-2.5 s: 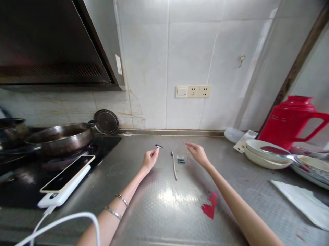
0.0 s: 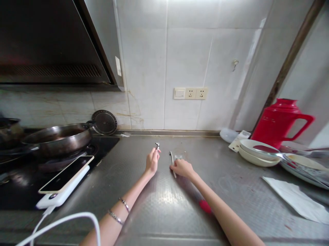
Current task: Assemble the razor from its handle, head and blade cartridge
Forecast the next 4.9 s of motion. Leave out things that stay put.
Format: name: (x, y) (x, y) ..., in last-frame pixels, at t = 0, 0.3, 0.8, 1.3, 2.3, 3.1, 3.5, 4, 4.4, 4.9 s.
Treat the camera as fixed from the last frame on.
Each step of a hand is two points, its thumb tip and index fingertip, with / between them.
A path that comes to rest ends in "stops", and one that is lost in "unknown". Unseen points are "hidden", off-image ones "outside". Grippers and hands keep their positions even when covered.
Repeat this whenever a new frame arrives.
black and silver razor handle: (157, 150) (159, 149) (161, 150) (161, 152) (160, 154) (162, 155) (163, 156) (164, 157) stops
white toothbrush: (173, 163) (174, 160) (180, 145) (177, 150) (175, 150) (175, 150) (176, 150) (179, 148) (181, 149) (182, 152)
left hand: (156, 150)/(160, 154) (161, 150)/(163, 153) (165, 151)/(164, 151) (166, 152)/(165, 153) (165, 155)/(164, 156) (166, 156)/(165, 157) (167, 156)/(166, 157) (169, 157)/(168, 157) stops
right hand: (172, 166)/(175, 171) (175, 164)/(176, 168) (184, 150)/(181, 148) (182, 151)/(179, 151) (181, 151)/(178, 150) (181, 151)/(178, 150) (181, 151)/(179, 149) (184, 150)/(181, 149) (185, 151)/(182, 151) (186, 153)/(183, 152)

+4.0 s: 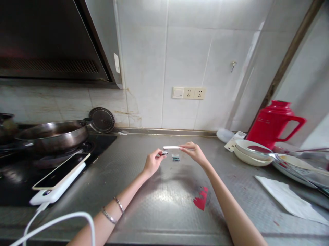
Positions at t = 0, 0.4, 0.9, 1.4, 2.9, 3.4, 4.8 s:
white toothbrush: (176, 147) (177, 148) (178, 150) (179, 149) (179, 148) (181, 150) (174, 162)
right hand: (180, 149)/(178, 148) (182, 150)/(179, 149) (183, 151)/(180, 151) (183, 151)/(180, 150) (183, 150)/(181, 149) (185, 151)/(182, 151) (175, 168)/(174, 159)

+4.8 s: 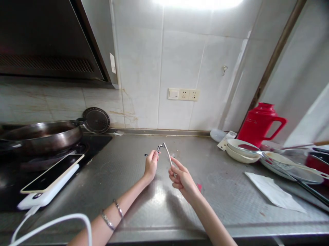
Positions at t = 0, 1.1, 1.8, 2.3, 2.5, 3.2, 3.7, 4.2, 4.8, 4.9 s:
black and silver razor handle: (157, 152) (160, 154) (160, 155) (160, 155) (161, 155) (160, 155) (161, 156) (162, 162) stops
white toothbrush: (170, 161) (171, 165) (167, 169) (166, 171) (169, 169) (180, 148) (177, 151) stops
left hand: (157, 151)/(160, 155) (162, 154)/(163, 154) (163, 156)/(163, 155) (164, 156)/(164, 155) (164, 156)/(164, 155) (164, 154)/(166, 157) (165, 154)/(167, 157) (164, 155)/(168, 162) (163, 154)/(164, 162) (164, 155)/(164, 163)
right hand: (171, 167)/(169, 158) (170, 171)/(171, 162) (166, 172)/(169, 164) (167, 176)/(169, 166) (167, 176)/(170, 166) (183, 145)/(187, 156) (180, 149)/(183, 159) (177, 150)/(180, 160) stops

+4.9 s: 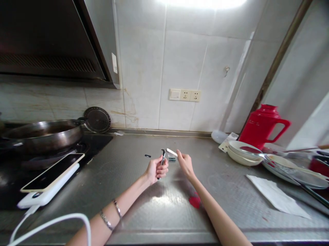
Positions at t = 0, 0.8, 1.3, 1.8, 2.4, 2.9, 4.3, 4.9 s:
black and silver razor handle: (162, 162) (157, 154) (160, 156) (161, 156) (161, 163) stops
white toothbrush: (176, 154) (182, 150) (179, 153) (179, 151) (178, 148) (174, 151) (175, 150) (184, 143)
left hand: (164, 155)/(165, 164) (162, 154)/(164, 155) (164, 156)/(167, 157) (164, 156)/(167, 156) (165, 155)/(165, 158) stops
right hand: (178, 151)/(181, 161) (187, 148)/(192, 158) (184, 148)/(188, 158) (184, 147)/(187, 157) (182, 148)/(185, 156) (177, 151)/(181, 158) (179, 150)/(182, 157) (184, 149)/(183, 153)

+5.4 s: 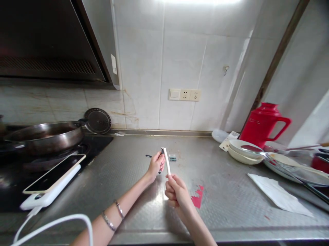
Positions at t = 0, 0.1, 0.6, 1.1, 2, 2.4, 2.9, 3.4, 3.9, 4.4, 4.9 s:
white toothbrush: (169, 168) (170, 165) (166, 165) (165, 170) (168, 169) (171, 170) (180, 166) (190, 151) (182, 145) (175, 156) (178, 155)
right hand: (169, 171)/(169, 177) (169, 171)/(169, 176) (166, 172)/(166, 178) (164, 175)/(165, 181) (168, 175)/(168, 181) (171, 176)/(171, 182) (177, 175)/(176, 177) (186, 157)/(185, 156) (183, 151)/(179, 151) (181, 159)/(177, 156) (183, 158)/(181, 156)

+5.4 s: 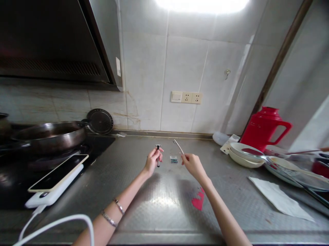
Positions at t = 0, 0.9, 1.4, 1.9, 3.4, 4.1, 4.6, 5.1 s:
black and silver razor handle: (158, 155) (159, 157) (160, 159) stops
white toothbrush: (181, 151) (170, 165) (170, 165) (169, 169) stops
teal blade cartridge: (174, 160) (174, 160) (174, 160) (174, 160) (173, 159) (173, 158) (174, 154) (172, 153)
left hand: (160, 150)/(163, 152) (162, 152)/(164, 154) (163, 153)/(165, 156) (163, 154)/(165, 157) (165, 155)/(166, 158) (165, 156)/(167, 158) (165, 156)/(167, 158) (163, 155)/(165, 155)
right hand: (182, 156)/(181, 164) (170, 166)/(172, 169) (170, 166)/(171, 169) (175, 158)/(176, 161) (176, 159)/(175, 161) (176, 159)/(175, 161) (177, 154)/(175, 157) (175, 154)/(172, 156)

